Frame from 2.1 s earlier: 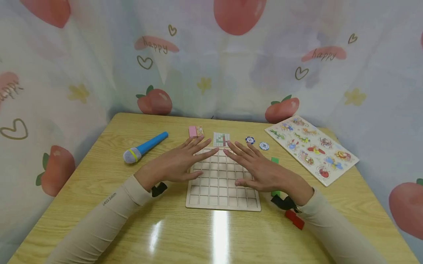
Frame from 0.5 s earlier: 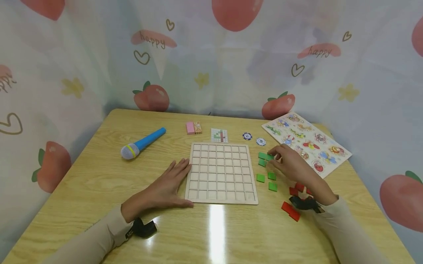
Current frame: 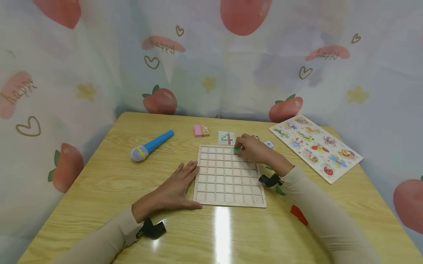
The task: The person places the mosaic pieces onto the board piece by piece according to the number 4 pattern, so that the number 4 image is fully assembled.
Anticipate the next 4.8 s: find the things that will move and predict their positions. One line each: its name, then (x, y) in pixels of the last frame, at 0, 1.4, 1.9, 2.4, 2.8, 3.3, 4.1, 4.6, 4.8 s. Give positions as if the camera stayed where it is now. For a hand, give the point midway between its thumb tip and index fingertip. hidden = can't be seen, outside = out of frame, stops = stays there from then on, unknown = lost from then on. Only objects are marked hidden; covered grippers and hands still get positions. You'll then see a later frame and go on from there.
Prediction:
dark green square tile: hidden (270, 163) (271, 164) (238, 159) (228, 158) stops
light green square tile: (268, 181) (268, 181) (268, 181) (268, 181) (268, 181) (268, 181) (269, 180) (267, 179) (259, 174)
right hand: (237, 152) (271, 163) (272, 165) (240, 161) (228, 159) (232, 157) (272, 180) (270, 181) (261, 178)

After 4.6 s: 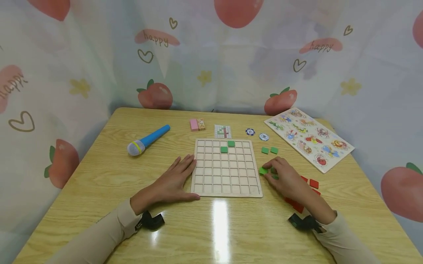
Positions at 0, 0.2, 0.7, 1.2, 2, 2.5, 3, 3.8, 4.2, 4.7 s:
light green square tile: (263, 171) (255, 167) (218, 157) stops
light green square tile: (275, 181) (275, 181) (275, 181) (275, 181) (275, 181) (277, 180) (270, 180) (209, 164) stops
right hand: (265, 173) (257, 170) (221, 160) (217, 159) (275, 173) (278, 182) (272, 182) (209, 165) (208, 165) (212, 163)

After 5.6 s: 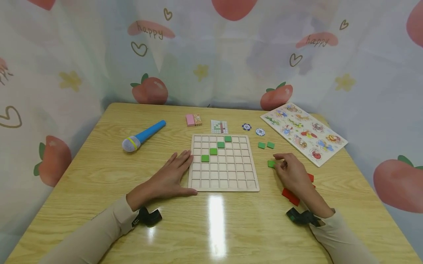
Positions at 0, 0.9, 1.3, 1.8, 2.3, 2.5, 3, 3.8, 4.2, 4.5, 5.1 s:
light green square tile: (272, 164) (233, 160) (207, 167) stops
dark green square tile: (262, 145) (262, 145) (262, 145) (262, 145) (262, 145) (262, 145) (262, 145) (234, 157) (214, 166) stops
right hand: (276, 161) (235, 163) (208, 169) (207, 170) (262, 141) (268, 141) (264, 146) (236, 159) (216, 169) (216, 168) (267, 139)

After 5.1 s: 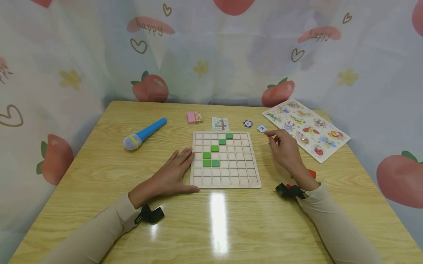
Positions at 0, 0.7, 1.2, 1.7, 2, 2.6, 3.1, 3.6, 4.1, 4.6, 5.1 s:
dark green square tile: (272, 141) (272, 141) (248, 147) (226, 164) stops
red square tile: (301, 170) (301, 170) (301, 170) (301, 170) (301, 170) (301, 170) (301, 170) (301, 170) (301, 170) (297, 169) (292, 160)
right hand: (269, 136) (276, 141) (251, 148) (227, 167) (226, 167) (248, 151) (318, 160) (314, 172) (305, 172) (301, 172) (293, 163)

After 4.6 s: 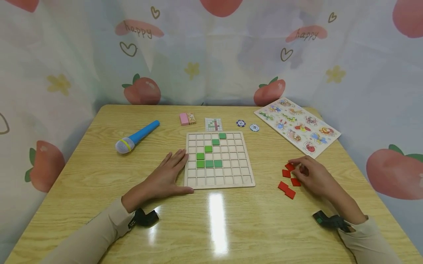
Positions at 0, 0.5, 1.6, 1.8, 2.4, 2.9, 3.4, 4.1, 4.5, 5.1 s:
red square tile: (290, 166) (284, 157) (223, 141) stops
red square tile: (283, 186) (283, 186) (283, 186) (283, 186) (283, 186) (284, 187) (275, 175) (224, 149) stops
right hand: (294, 169) (286, 161) (224, 145) (224, 145) (275, 169) (286, 191) (277, 179) (227, 149) (228, 149) (304, 184)

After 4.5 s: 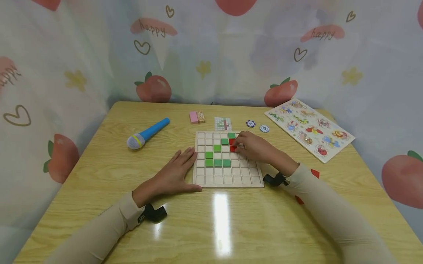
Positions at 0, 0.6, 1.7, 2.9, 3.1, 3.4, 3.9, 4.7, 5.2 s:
red square tile: (299, 199) (299, 199) (283, 175) (233, 155) stops
red square tile: (294, 177) (294, 177) (294, 177) (294, 177) (294, 177) (294, 177) (294, 176) (245, 163) (236, 163)
right hand: (237, 149) (314, 188) (287, 178) (239, 159) (257, 151) (298, 158) (296, 177) (247, 167) (237, 167)

